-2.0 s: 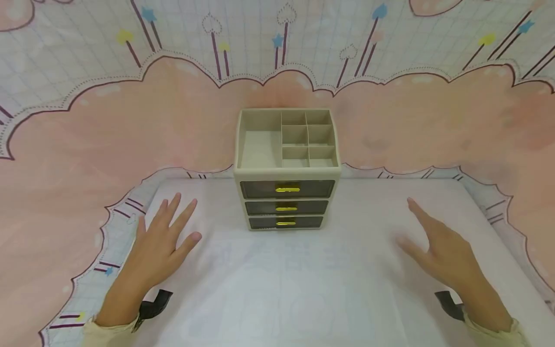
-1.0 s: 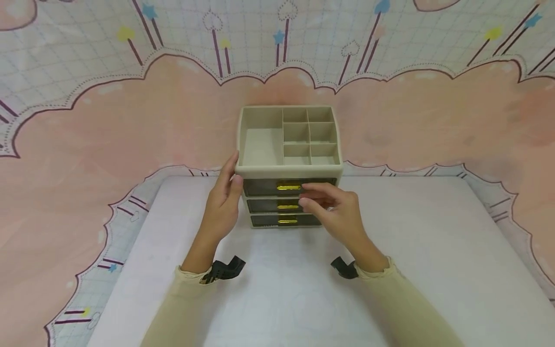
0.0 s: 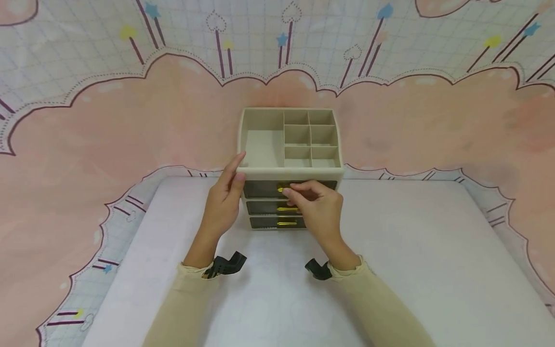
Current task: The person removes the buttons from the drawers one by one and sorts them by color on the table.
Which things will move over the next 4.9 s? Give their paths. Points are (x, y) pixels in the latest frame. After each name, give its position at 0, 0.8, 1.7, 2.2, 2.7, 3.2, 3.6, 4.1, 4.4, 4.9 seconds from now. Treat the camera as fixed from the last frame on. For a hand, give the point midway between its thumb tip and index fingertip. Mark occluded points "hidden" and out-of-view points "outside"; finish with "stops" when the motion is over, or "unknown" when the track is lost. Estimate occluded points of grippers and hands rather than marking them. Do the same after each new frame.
smoky clear drawer with gold handle: (284, 190) (287, 200) (291, 216) stops
right hand: (280, 190) (281, 210) (284, 236) (284, 242) (288, 243) (266, 201) (255, 206) (255, 212) (254, 211) (253, 208)

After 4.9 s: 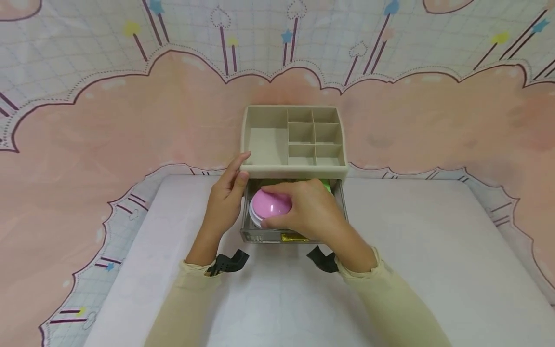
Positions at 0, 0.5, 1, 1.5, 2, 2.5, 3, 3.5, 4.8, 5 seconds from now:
pink button with white base: (270, 206) (291, 199) (334, 188) (377, 178) (380, 190) (370, 202) (363, 211) (361, 217) (355, 214) (355, 214)
right hand: (256, 207) (277, 199) (320, 189) (363, 177) (369, 187) (357, 200) (351, 209) (350, 216) (348, 205) (351, 193)

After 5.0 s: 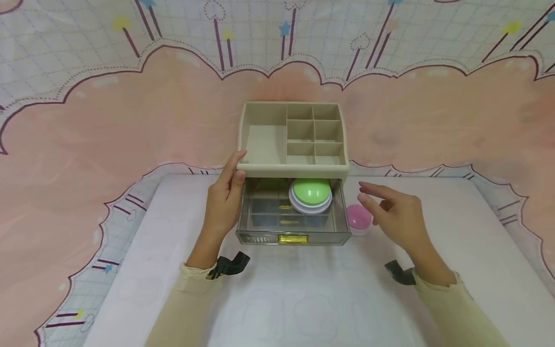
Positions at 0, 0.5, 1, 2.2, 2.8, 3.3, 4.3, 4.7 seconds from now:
green button with white base: (310, 194) (310, 194) (309, 194) (307, 202) (313, 201) (328, 198) (379, 209) (376, 225)
right hand: (353, 193) (328, 192) (301, 195) (293, 206) (301, 205) (318, 203) (371, 208) (367, 225)

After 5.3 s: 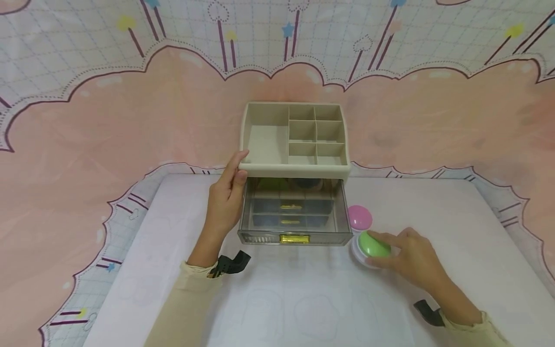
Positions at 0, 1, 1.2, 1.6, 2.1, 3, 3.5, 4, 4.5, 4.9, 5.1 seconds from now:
smoky clear drawer with gold handle: (295, 214) (295, 214) (295, 214) (295, 214) (295, 214) (292, 213) (293, 205) (293, 200) stops
green button with white base: (372, 247) (369, 252) (368, 252) (366, 252) (358, 254) stops
right hand: (362, 247) (358, 253) (357, 254) (357, 255) (358, 241) (332, 223) (329, 205) (326, 197) (326, 196) (331, 200) (314, 210)

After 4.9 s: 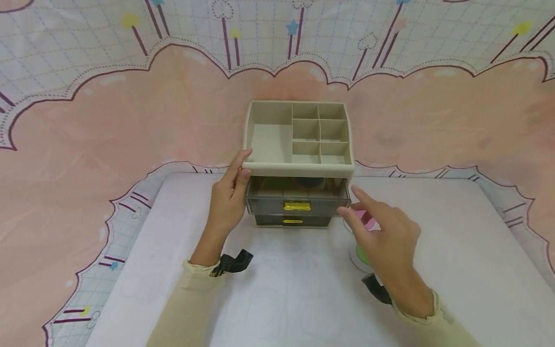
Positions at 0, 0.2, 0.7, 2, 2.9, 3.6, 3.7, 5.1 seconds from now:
smoky clear drawer with gold handle: (297, 198) (297, 198) (297, 197) (294, 184) stops
smoky clear drawer with gold handle: hidden hidden hidden (291, 204) (291, 204) (289, 206) (290, 206) (296, 235)
right hand: (335, 200) (318, 210) (290, 213) (287, 187) (289, 212) (285, 208) (285, 209) (287, 255)

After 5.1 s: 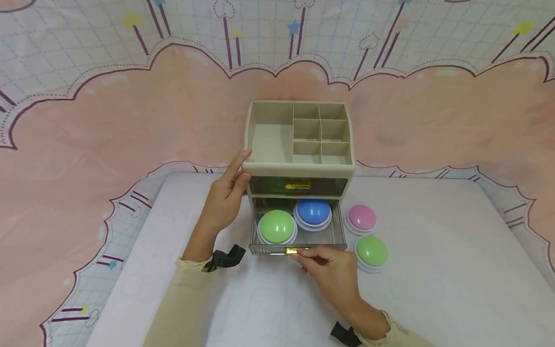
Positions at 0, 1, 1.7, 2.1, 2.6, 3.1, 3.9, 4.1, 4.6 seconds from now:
smoky clear drawer with gold handle: (297, 234) (291, 243) stops
green button with white base: (277, 227) (277, 227) (275, 227) (275, 224) (277, 220) (296, 217) (392, 216) (406, 225) (411, 241)
right hand: (288, 255) (266, 226) (261, 227) (263, 224) (265, 218) (285, 215) (383, 215) (396, 223) (402, 238)

